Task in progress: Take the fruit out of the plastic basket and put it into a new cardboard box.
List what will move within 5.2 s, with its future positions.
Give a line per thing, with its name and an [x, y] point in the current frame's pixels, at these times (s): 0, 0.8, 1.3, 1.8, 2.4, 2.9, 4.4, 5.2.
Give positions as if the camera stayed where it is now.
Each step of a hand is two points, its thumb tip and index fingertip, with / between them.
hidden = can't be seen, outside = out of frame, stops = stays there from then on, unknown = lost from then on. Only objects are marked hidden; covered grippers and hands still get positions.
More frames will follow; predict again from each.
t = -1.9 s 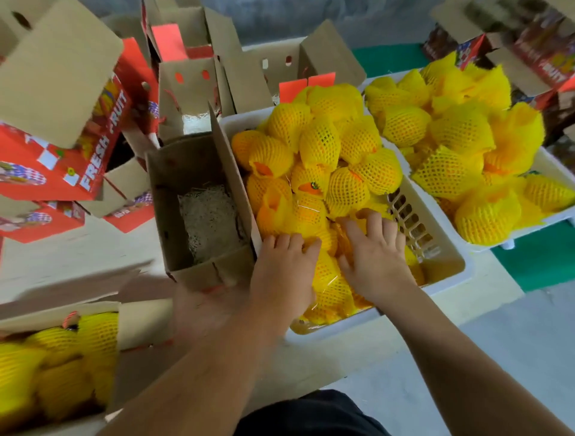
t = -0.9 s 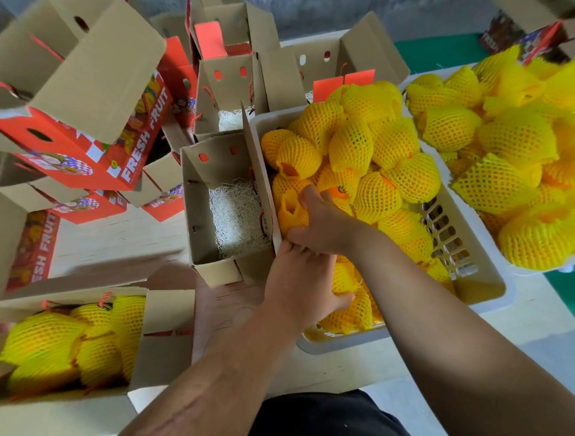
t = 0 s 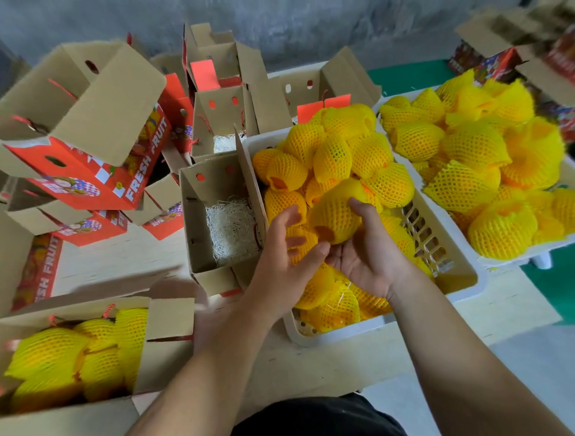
fruit in yellow foam net: [340, 211] [357, 235] [355, 240] [298, 235] [112, 292] [119, 333] [158, 330] [152, 337]
fruit in yellow foam net: [301, 245] [317, 260] [320, 261] [257, 271] [70, 326] [47, 338] [112, 327] [98, 335]
left hand: [327, 247]/[306, 215] [331, 290]/[330, 256] [335, 283]/[321, 237] [250, 250]/[255, 249] outside/[34, 311] outside [63, 358]/[70, 331] [3, 386]/outside
right hand: [343, 204]/[310, 221] [343, 252]/[355, 215] [353, 239]/[360, 219] [271, 254]/[296, 216] [29, 342]/[78, 298] [50, 386]/[66, 333] [83, 359]/[90, 370] [16, 385]/[22, 377]

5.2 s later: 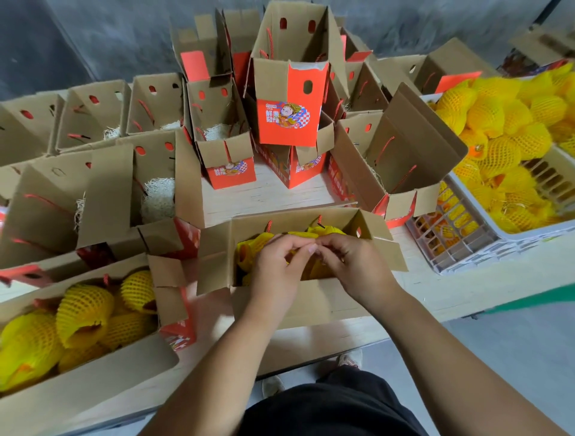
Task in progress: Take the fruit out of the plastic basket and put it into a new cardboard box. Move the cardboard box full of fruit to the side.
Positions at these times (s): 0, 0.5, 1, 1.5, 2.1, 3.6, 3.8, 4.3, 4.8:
red cardboard fruit box: [301, 268] [301, 268] [301, 268] [304, 268] [287, 297] outside outside outside outside
left hand: [311, 246]/[319, 244] [322, 240]/[324, 241] [294, 238]/[288, 227] [235, 261]/[230, 243] [209, 320]/[199, 284] outside outside outside outside
right hand: [317, 247]/[312, 246] [452, 197]/[447, 200] [479, 183]/[486, 180] [360, 247]/[362, 227] [344, 269]/[336, 257] outside outside outside outside

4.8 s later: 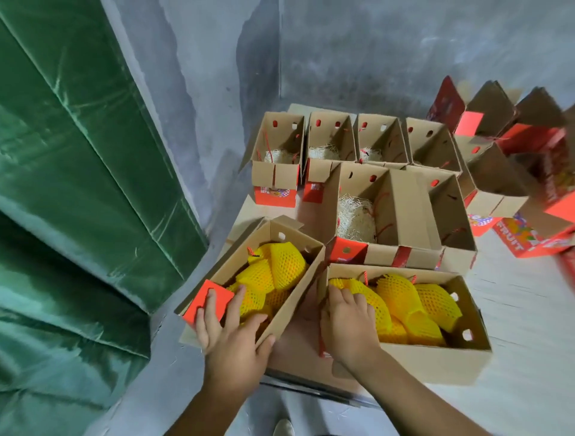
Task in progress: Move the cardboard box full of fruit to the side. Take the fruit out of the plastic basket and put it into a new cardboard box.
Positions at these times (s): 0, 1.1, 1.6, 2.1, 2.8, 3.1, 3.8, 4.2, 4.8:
red cardboard fruit box: [259, 286] [264, 271] [262, 268] [264, 253] [264, 253] [264, 253] [264, 253] [264, 253] hidden
red cardboard fruit box: [404, 319] [361, 320] [342, 340] [336, 345] [336, 337] [329, 313] [312, 276] stops
red cardboard fruit box: [367, 216] [367, 216] [367, 216] [361, 211] [372, 185] [391, 165] [449, 249] [551, 275] [542, 347]
left hand: [274, 347]/[268, 331] [326, 313]/[294, 283] [308, 315]/[293, 281] [308, 308]/[292, 290] [301, 295]/[289, 291] [301, 275]/[289, 278] [467, 226]/[403, 183] outside/[527, 184] outside/[560, 317]
right hand: [326, 305]/[328, 284] [389, 338]/[413, 302] [375, 345]/[394, 307] [362, 249]/[362, 234] [408, 186]/[403, 182] [454, 181]/[446, 174] outside outside outside

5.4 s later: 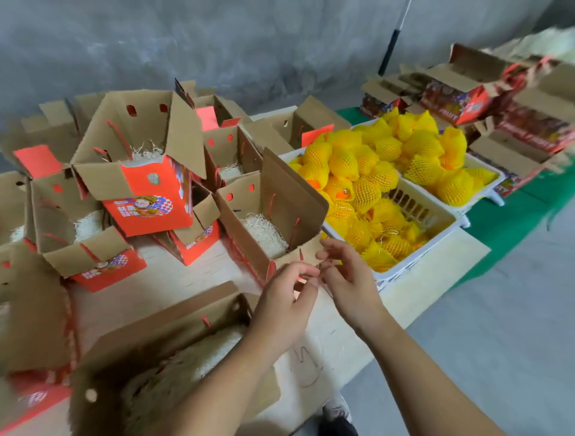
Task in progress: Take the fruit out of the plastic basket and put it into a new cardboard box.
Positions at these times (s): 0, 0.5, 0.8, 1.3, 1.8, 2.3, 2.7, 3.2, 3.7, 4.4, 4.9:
fruit in yellow foam net: [383, 176] [383, 176] [385, 174] [392, 176] [369, 187] [369, 189] [373, 192] [391, 182] [273, 256] [141, 366] [154, 391]
fruit in yellow foam net: [364, 193] [364, 193] [364, 193] [364, 193] [364, 193] [364, 193] [364, 190] [382, 194] [301, 254] [194, 339] [186, 356]
left hand: [316, 281]/[322, 276] [360, 216]/[362, 216] [356, 219]/[355, 219] [378, 211]/[352, 201] [356, 214]/[351, 219] [381, 195]/[350, 190] [382, 210]/[347, 202] [389, 198]/[357, 187] [255, 252]/[249, 243] [176, 360]/[145, 336] [151, 387]/[172, 357]
right hand: [327, 266]/[320, 244] [392, 215]/[388, 202] [381, 191]/[396, 161] [385, 187]/[387, 174] [369, 195]/[365, 189] [365, 218]/[359, 193] [358, 196]/[372, 189] [373, 203]/[388, 184] [306, 245]/[297, 232] [186, 346]/[197, 312] [176, 365]/[187, 326]

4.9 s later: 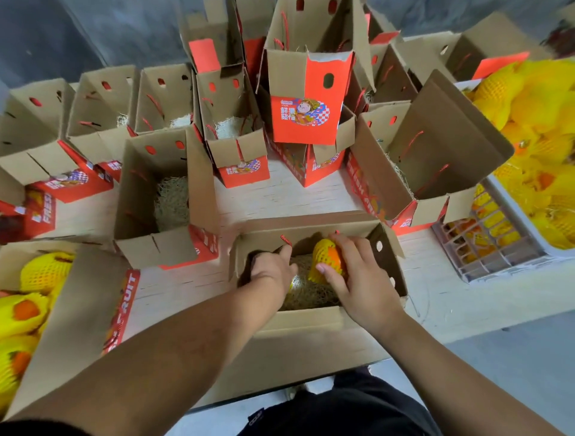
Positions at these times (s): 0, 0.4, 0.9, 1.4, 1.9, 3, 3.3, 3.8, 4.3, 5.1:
fruit in yellow foam net: [289, 279] [285, 287] [284, 280] [265, 277] stops
fruit in yellow foam net: [327, 260] [326, 262] [324, 262] [321, 261] [304, 261] [298, 254] [318, 237] [289, 273] [317, 267] [317, 267]
left hand: [275, 276]/[290, 260] [274, 277]/[284, 255] [263, 272]/[271, 251] [333, 275]/[315, 238] [311, 251]/[301, 238] [304, 244]/[299, 229] [269, 237]/[276, 236] [258, 276]/[270, 267] [312, 252]/[320, 250] [551, 182]/[534, 186]
right hand: [322, 263]/[331, 235] [318, 267]/[329, 238] [315, 270]/[325, 240] [344, 239]/[327, 248] [318, 258]/[329, 267] [322, 239]/[338, 221] [297, 249]/[321, 227] [304, 262]/[293, 251] [338, 250]/[333, 240] [564, 194]/[561, 169]

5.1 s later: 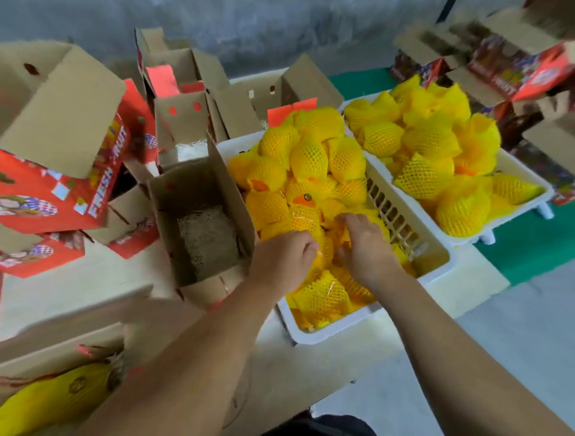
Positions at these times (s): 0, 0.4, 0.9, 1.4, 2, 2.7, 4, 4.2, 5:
fruit in yellow foam net: [352, 229] [353, 212] [319, 235] [318, 238] [235, 272] outside [6, 432] outside hidden
fruit in yellow foam net: [309, 160] [309, 160] [309, 160] [309, 156] [283, 182] outside [58, 398] stops
left hand: [316, 244]/[311, 246] [333, 252]/[310, 228] [336, 255]/[306, 226] [333, 255]/[305, 217] [260, 287]/[233, 249] outside outside outside outside
right hand: [341, 249]/[338, 221] [338, 225]/[358, 202] [334, 214]/[328, 209] [297, 164]/[325, 158] [272, 198]/[295, 166] outside outside/[34, 390] outside/[27, 412] outside/[39, 405]

